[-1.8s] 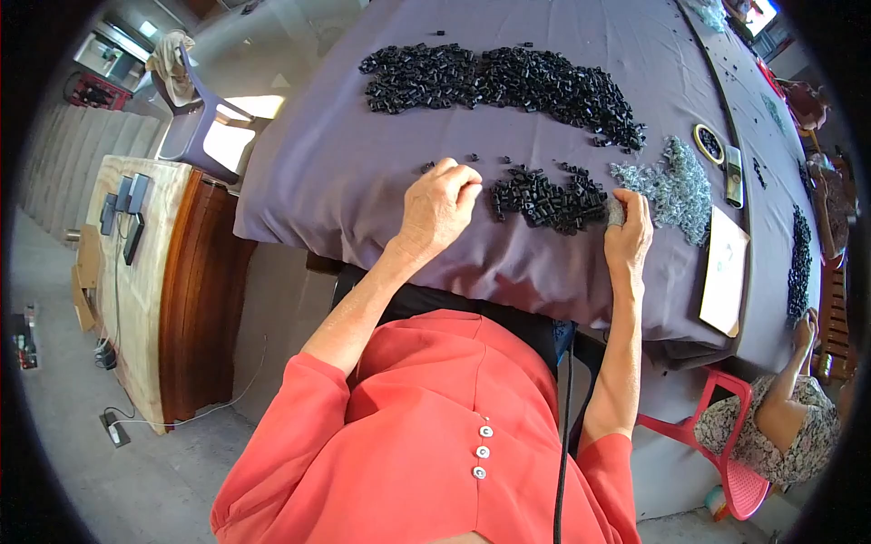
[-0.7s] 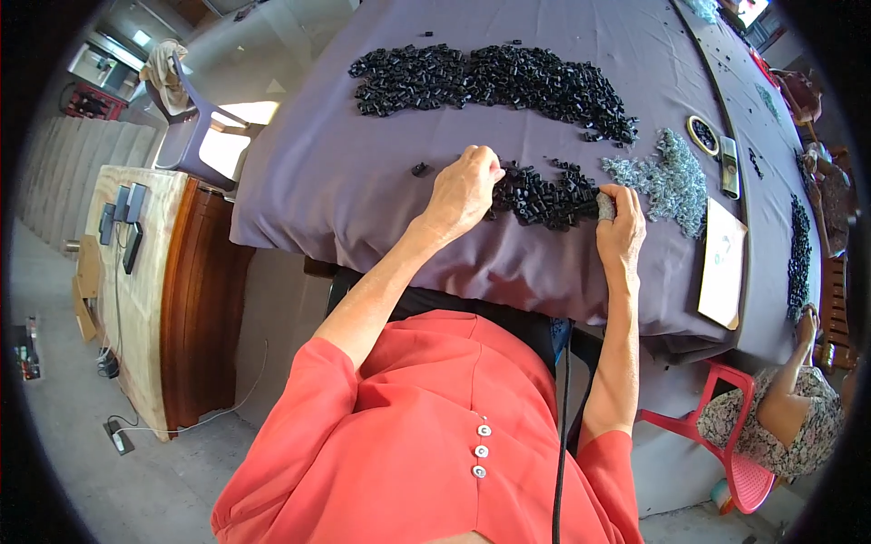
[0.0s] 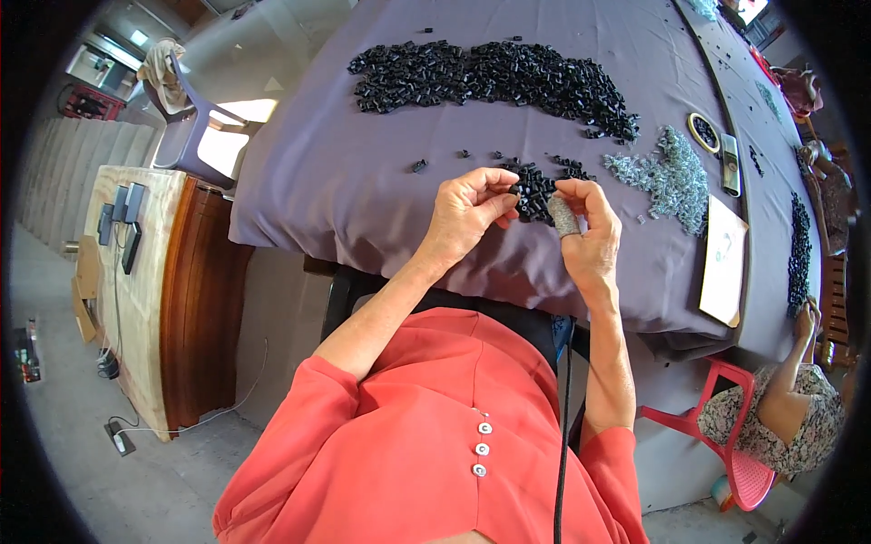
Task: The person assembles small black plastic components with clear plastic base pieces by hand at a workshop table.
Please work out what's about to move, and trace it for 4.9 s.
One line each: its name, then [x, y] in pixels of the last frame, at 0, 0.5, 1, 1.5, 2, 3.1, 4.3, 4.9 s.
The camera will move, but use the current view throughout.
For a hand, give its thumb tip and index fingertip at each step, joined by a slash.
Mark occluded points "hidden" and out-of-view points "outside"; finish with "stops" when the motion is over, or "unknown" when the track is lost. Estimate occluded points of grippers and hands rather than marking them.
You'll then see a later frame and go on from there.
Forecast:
small black plastic component: [516, 192] [524, 204] [525, 197] [525, 199] [523, 200] [467, 175] [521, 206] [516, 214]
tiny black plastic insert: [464, 154] [464, 154] [464, 154] [464, 154] [464, 154] hidden [523, 207] hidden
clear plastic base piece: [554, 192] [537, 198] [532, 200] [526, 202] [523, 202] hidden hidden hidden
left hand: [513, 197]/[517, 179] [516, 212]/[522, 200] [515, 204]/[523, 189] [515, 196]/[517, 195] [514, 197]/[515, 195] [457, 170]/[462, 167] [510, 200]/[512, 199] [513, 212]/[513, 212]
right hand: [561, 214]/[561, 186] [549, 217]/[547, 188] [546, 220]/[543, 192] [539, 223]/[537, 194] [541, 231]/[533, 199] [486, 159]/[471, 146] [534, 207]/[527, 201] [523, 219]/[526, 216]

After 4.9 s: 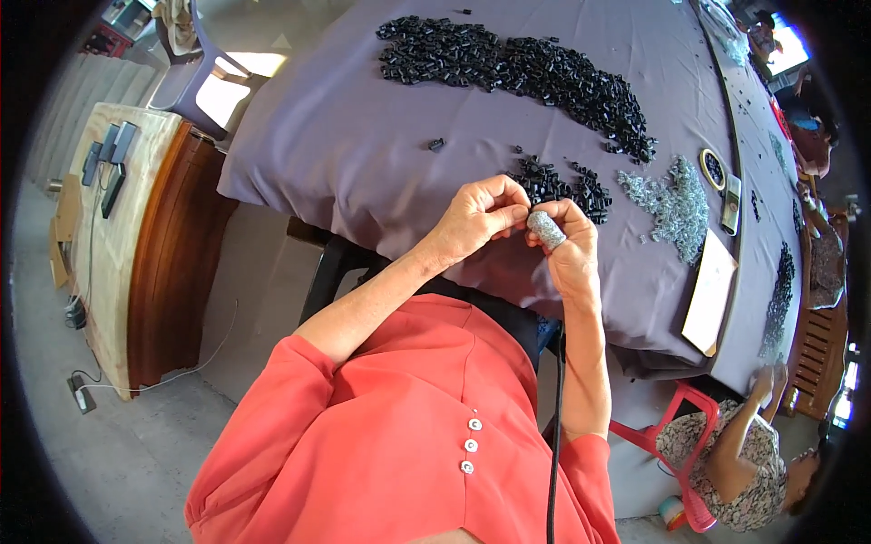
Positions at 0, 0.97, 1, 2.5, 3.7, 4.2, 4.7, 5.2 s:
left hand: [525, 209]/[525, 209] [527, 213]/[526, 203] [528, 213]/[526, 203] [454, 141]/[451, 140] stops
right hand: [534, 218]/[537, 216] [516, 230]/[523, 210] [515, 231]/[521, 209] [646, 248]/[645, 239] [640, 244]/[639, 231] [651, 246]/[654, 230] [638, 243]/[638, 232] [624, 219]/[627, 204]

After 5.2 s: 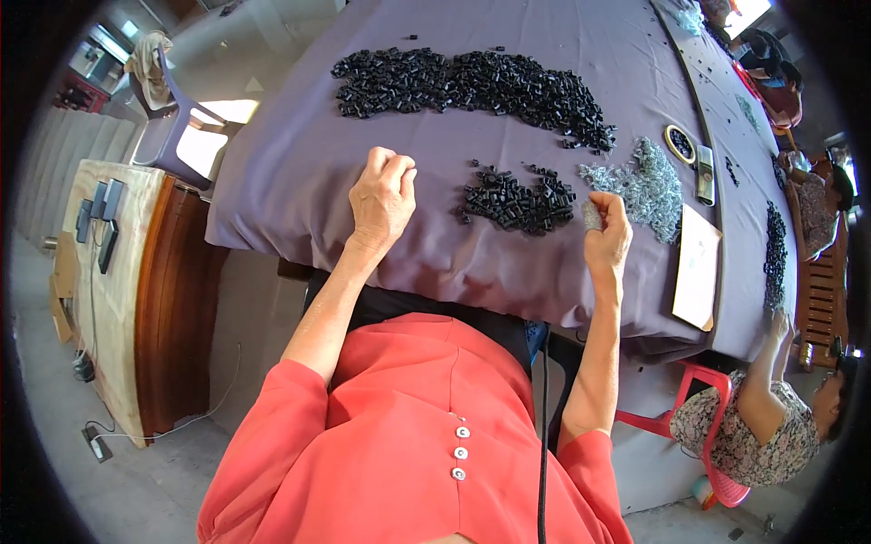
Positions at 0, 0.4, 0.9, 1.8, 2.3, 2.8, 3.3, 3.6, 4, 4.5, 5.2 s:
small black plastic component: hidden hidden hidden hidden [497, 181] [503, 203] [509, 213] [514, 212] [510, 216] [505, 222] [458, 180]
clear plastic base piece: hidden hidden hidden hidden [576, 198] [529, 208] [518, 212] [516, 214] hidden hidden hidden
left hand: [411, 172]/[409, 169] [461, 159]/[463, 156] [420, 153]/[423, 150] [491, 186]/[491, 174] [492, 178]/[494, 175] [501, 210]/[504, 193] [500, 220]/[505, 198] [498, 203]/[501, 194] [505, 209]/[504, 207] [503, 223]/[500, 223] [451, 175]/[453, 172]
right hand: [592, 212]/[593, 197] [586, 216]/[586, 197] [582, 213]/[583, 197] [580, 213]/[580, 198] [584, 215]/[581, 196] [539, 229]/[537, 208] [531, 233]/[529, 208] [532, 235]/[526, 210] [526, 236]/[521, 215] [503, 239]/[508, 223] [491, 160]/[489, 152]

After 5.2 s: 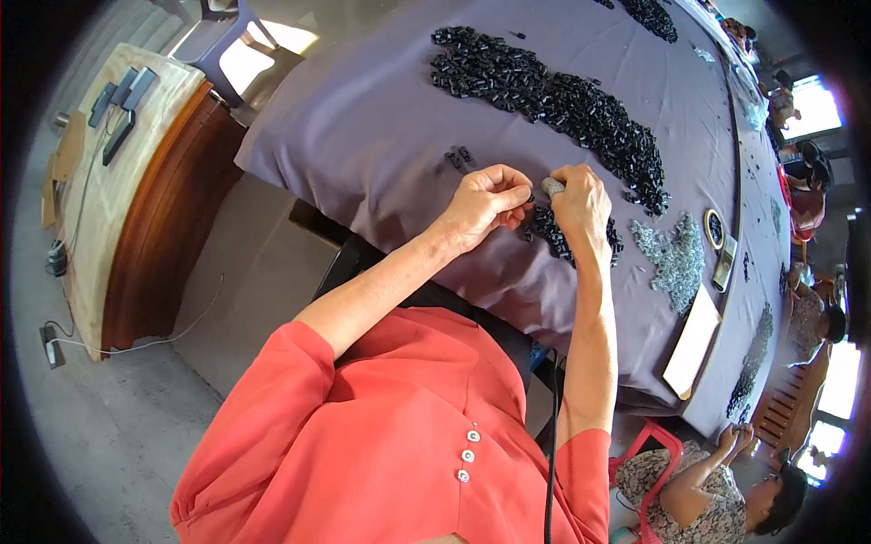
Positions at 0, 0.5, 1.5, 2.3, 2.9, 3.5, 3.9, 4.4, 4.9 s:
small black plastic component: [531, 194] [537, 207] [546, 236] [537, 239] [542, 243] [547, 249] [548, 249] [547, 239] hidden
left hand: [527, 188]/[528, 185] [533, 202]/[538, 202] [542, 229]/[545, 231] [538, 237]/[539, 240] [540, 241]/[542, 244] [543, 243]/[545, 246] [542, 250]/[545, 252] [548, 244]/[554, 233] [549, 248]/[555, 245]
right hand: [559, 184]/[558, 176] [558, 234]/[559, 224] [549, 251]/[551, 237] [543, 253]/[544, 241] [543, 250]/[547, 244] [540, 255]/[552, 257] [535, 255]/[548, 259] [534, 253]/[547, 236] [531, 259]/[542, 246]

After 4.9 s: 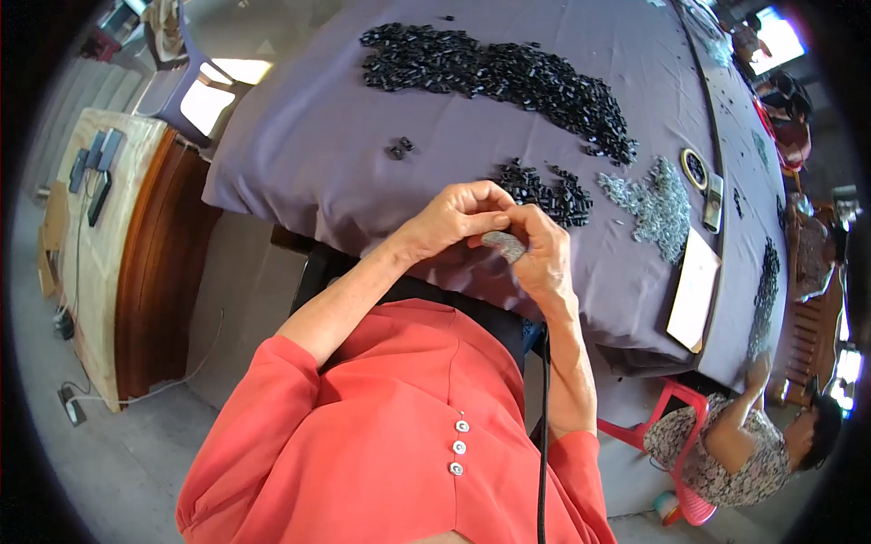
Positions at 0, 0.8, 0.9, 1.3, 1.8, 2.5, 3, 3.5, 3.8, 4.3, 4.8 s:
small black plastic component: hidden hidden hidden hidden hidden hidden [531, 185] [510, 212] [506, 223] [495, 203] [496, 204]
left hand: [507, 217]/[514, 213] [431, 159]/[427, 157] [427, 157]/[424, 153] [465, 176]/[461, 173] [532, 162]/[530, 160] [538, 168]/[537, 166] [522, 189]/[527, 190] [504, 217]/[507, 205] [495, 227]/[505, 219] [489, 211]/[489, 203] [492, 214]/[490, 203]
right hand: [492, 232]/[501, 217] [618, 229]/[620, 212] [618, 229]/[620, 214] [619, 234]/[621, 223] [607, 220]/[610, 209] [586, 215]/[591, 200] [588, 212]/[591, 195] [528, 234]/[524, 207] [517, 237]/[515, 216] [528, 204]/[529, 194] [526, 158]/[529, 157]

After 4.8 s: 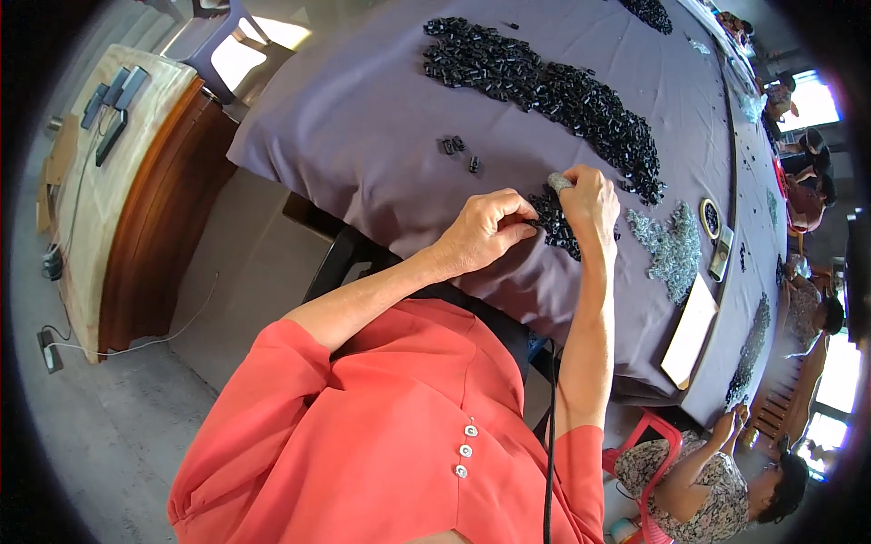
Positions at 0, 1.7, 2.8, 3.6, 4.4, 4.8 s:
small black plastic component: [535, 222] [535, 232] [535, 251] [536, 245] [531, 239] [530, 241]
left hand: [530, 230]/[530, 220] [529, 228]/[534, 228] [531, 251]/[532, 252] [531, 241]/[533, 246] [527, 232]/[527, 232] [526, 233]/[527, 232]
right hand: [565, 181]/[567, 180] [539, 241]/[539, 230] [523, 256]/[538, 256] [525, 251]/[545, 249] [632, 265]/[635, 245] [633, 245]/[634, 229]

